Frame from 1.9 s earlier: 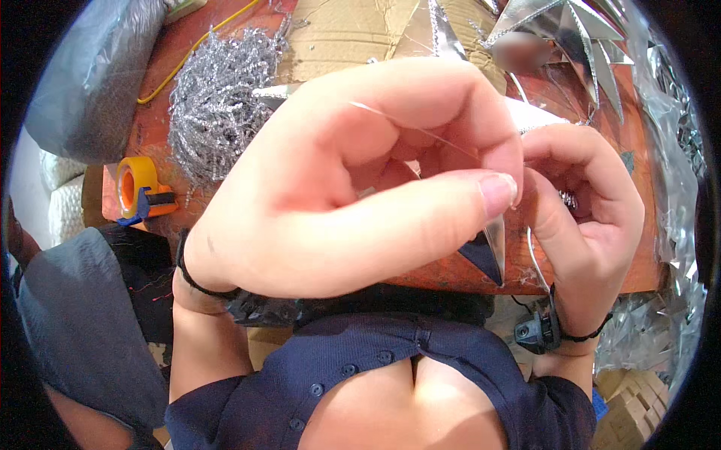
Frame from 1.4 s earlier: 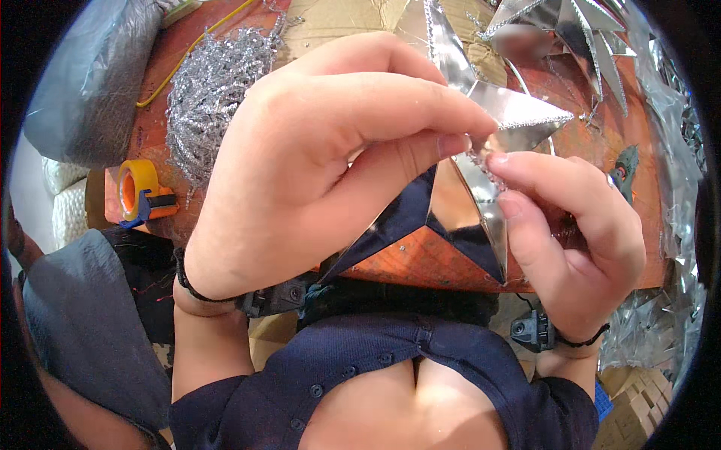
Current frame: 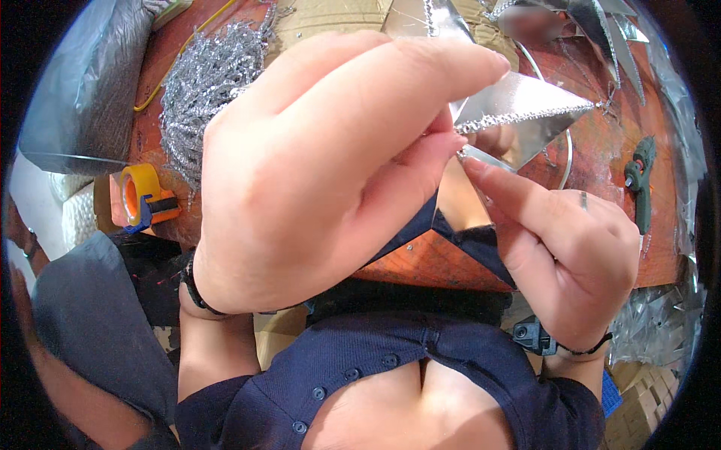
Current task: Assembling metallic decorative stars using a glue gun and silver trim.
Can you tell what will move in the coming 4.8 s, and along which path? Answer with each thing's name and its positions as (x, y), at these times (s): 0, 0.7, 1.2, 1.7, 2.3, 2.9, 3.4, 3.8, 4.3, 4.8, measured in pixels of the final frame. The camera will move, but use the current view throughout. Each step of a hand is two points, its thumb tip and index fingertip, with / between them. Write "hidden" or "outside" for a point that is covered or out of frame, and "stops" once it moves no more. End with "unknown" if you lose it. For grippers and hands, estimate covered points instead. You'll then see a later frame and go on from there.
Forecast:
large silver metallic star: (460, 135) (460, 135) (460, 135) (460, 135) (449, 129) (448, 127) (443, 126) (449, 139) (452, 158) (444, 161)
silver beaded trim strand: (463, 155) (461, 158) (460, 157) (500, 211) (482, 189) (480, 187) (479, 192) (488, 214) (486, 208) (480, 212)
left hand: (442, 149)/(492, 66) (425, 213)/(434, 154) (425, 213)/(435, 146) (436, 223)/(440, 145) (436, 225)/(436, 143) (409, 214)/(428, 151) (400, 210)/(418, 140) (398, 185)/(413, 121) (415, 163)/(440, 123) (421, 173)/(429, 112)
right hand: (498, 213)/(489, 174) (505, 227)/(490, 183) (500, 224)/(483, 179) (524, 278)/(545, 228) (526, 274)/(519, 244) (524, 276)/(517, 234) (510, 297)/(512, 252) (516, 328)/(526, 320) (514, 305)/(528, 303) (514, 295)/(534, 285)

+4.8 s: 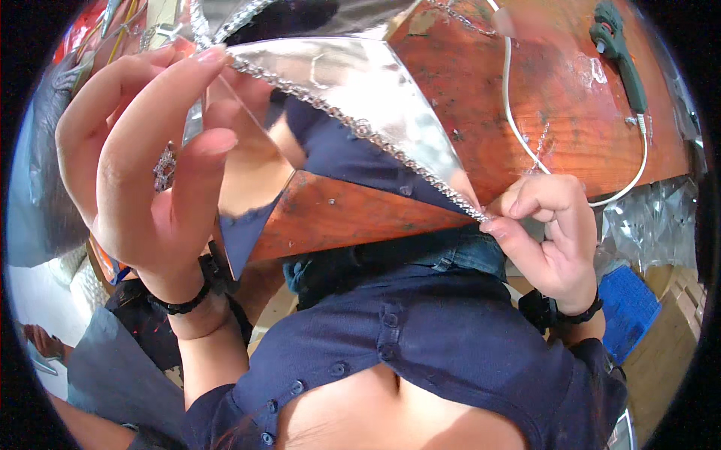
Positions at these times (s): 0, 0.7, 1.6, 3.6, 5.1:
large silver metallic star: (270, 90) (279, 85) (249, 78) (286, 90) (257, 126)
silver beaded trim strand: (360, 129) (424, 137) (361, 146) (375, 125) (314, 190)
left hand: (223, 123)/(199, 57) (233, 104)/(200, 48) (230, 101)/(200, 45) unknown
right hand: (491, 224)/(512, 206) (483, 202)/(495, 174) (493, 165)/(501, 134) (496, 175)/(481, 178) (505, 185)/(496, 177)

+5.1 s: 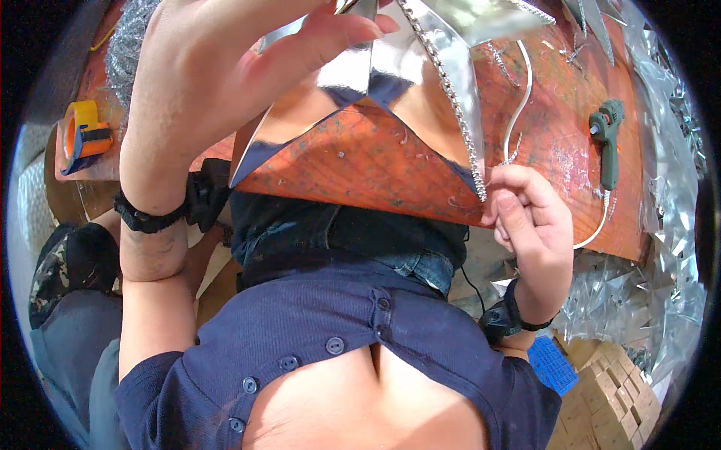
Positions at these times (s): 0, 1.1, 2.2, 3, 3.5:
large silver metallic star: (389, 45) (388, 47) (412, 26) outside (421, 12)
dark green glue gun: (607, 137) (607, 137) (607, 137) (606, 133) (645, 154)
silver beaded trim strand: (453, 96) (450, 97) (462, 95) (446, 78) (510, 26)
right hand: (495, 198)/(488, 190) (476, 204)/(477, 194) (457, 220)/(464, 183) (591, 154)/(614, 142) (627, 159)/(639, 151)

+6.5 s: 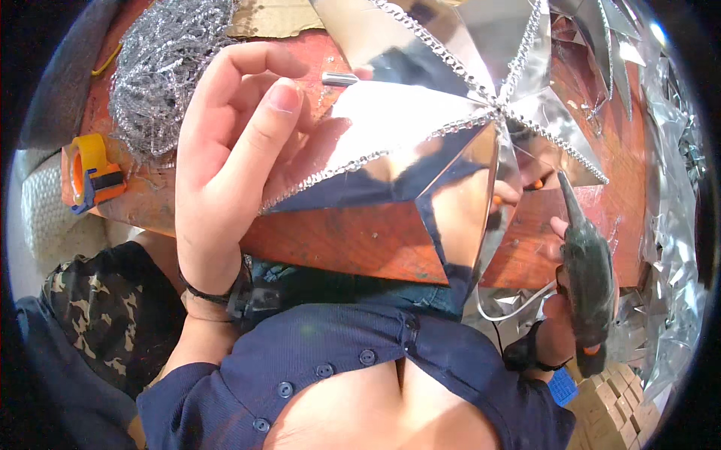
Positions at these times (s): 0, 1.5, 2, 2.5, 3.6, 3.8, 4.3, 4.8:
large silver metallic star: (479, 118) (468, 122) (483, 113) outside outside outside outside outside
dark green glue gun: (586, 276) (538, 312) (624, 279) (644, 287) (579, 294) (575, 295) (593, 292) (595, 284)
silver beaded trim strand: (557, 143) (545, 139) (564, 138) hidden hidden hidden outside outside
left hand: (284, 81)/(305, 67) (293, 109)/(297, 84) (321, 147)/(315, 78) (194, 34)/(297, 36) (201, 35)/(283, 34) (200, 34)/(280, 41) (211, 37)/(292, 44) (210, 41)/(281, 39)
right hand: (531, 299)/(562, 246) (500, 383)/(541, 299) (582, 373)/(609, 265) (613, 357)/(611, 259) (511, 365)/(572, 255) (504, 364)/(569, 252) (530, 336)/(590, 256) (556, 286)/(580, 260)

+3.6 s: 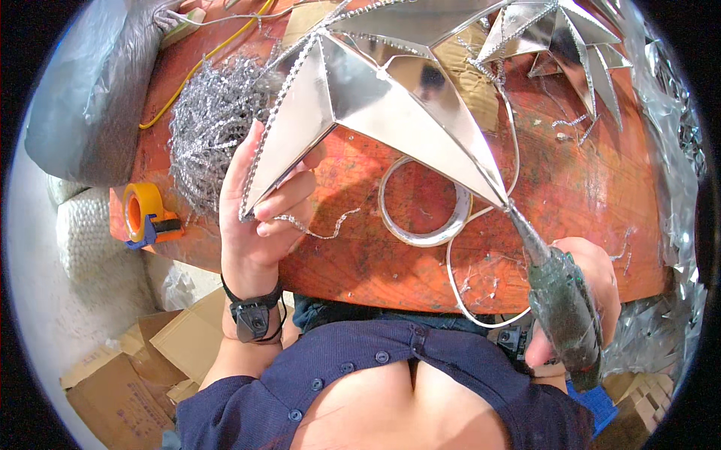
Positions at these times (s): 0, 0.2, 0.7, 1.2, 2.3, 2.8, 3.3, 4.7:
large silver metallic star: (360, 79) (356, 81) (360, 81) (355, 84) (354, 88) (446, 163) (453, 191) (453, 191)
dark green glue gun: (561, 309) (557, 311) (570, 306) (571, 300) (628, 312) (610, 191) (603, 181) (603, 181)
silver beaded trim strand: hidden hidden (427, 2) (417, 2) (418, 9) (524, 160) (525, 173) (525, 173)
left hand: (246, 125)/(311, 133) (246, 125)/(309, 139) (254, 125)/(318, 137) (253, 129)/(309, 131) (258, 133)/(312, 127) (367, 214)/(396, 168) (239, 153)/(228, 142) unknown
right hand: (500, 371)/(553, 277) (495, 371)/(550, 274) (514, 346)/(566, 276) (534, 304)/(557, 280) (585, 287)/(592, 256) (610, 207)/(621, 188) (646, 214)/(647, 201) unknown

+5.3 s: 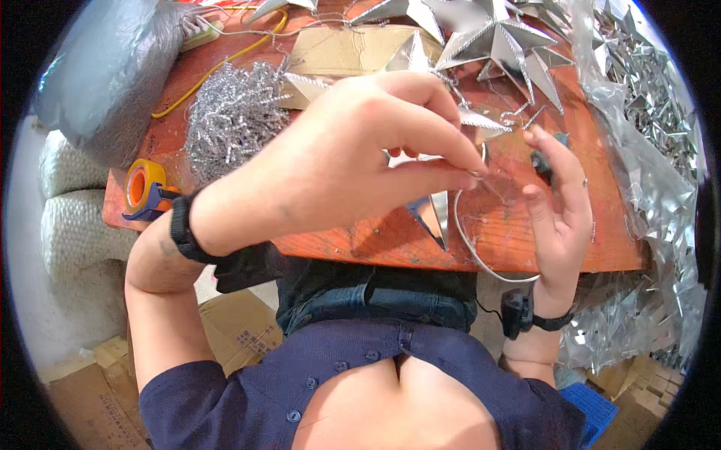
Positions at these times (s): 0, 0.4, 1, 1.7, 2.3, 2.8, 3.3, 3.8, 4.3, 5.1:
silver beaded trim strand: (498, 191) (452, 170) (442, 139) (434, 130) (444, 136) (427, 136) (422, 141) (418, 146) (421, 155) (414, 141)
left hand: (443, 176)/(460, 164) (405, 134)/(428, 116) (339, 189)/(333, 167) (371, 158)/(378, 124) (413, 134)/(423, 124) (409, 127)/(434, 117) (398, 130)/(431, 101) (374, 162)/(394, 140) (383, 174)/(401, 152) (386, 158)/(388, 120)
right hand: (513, 184)/(521, 142) (456, 139)/(464, 77) (455, 148)/(459, 98) (479, 141)/(472, 115) (462, 158)/(465, 132) (460, 164)/(447, 142) (443, 168)/(442, 146) (448, 168)/(438, 149) (446, 170)/(439, 150) (444, 172)/(436, 150)

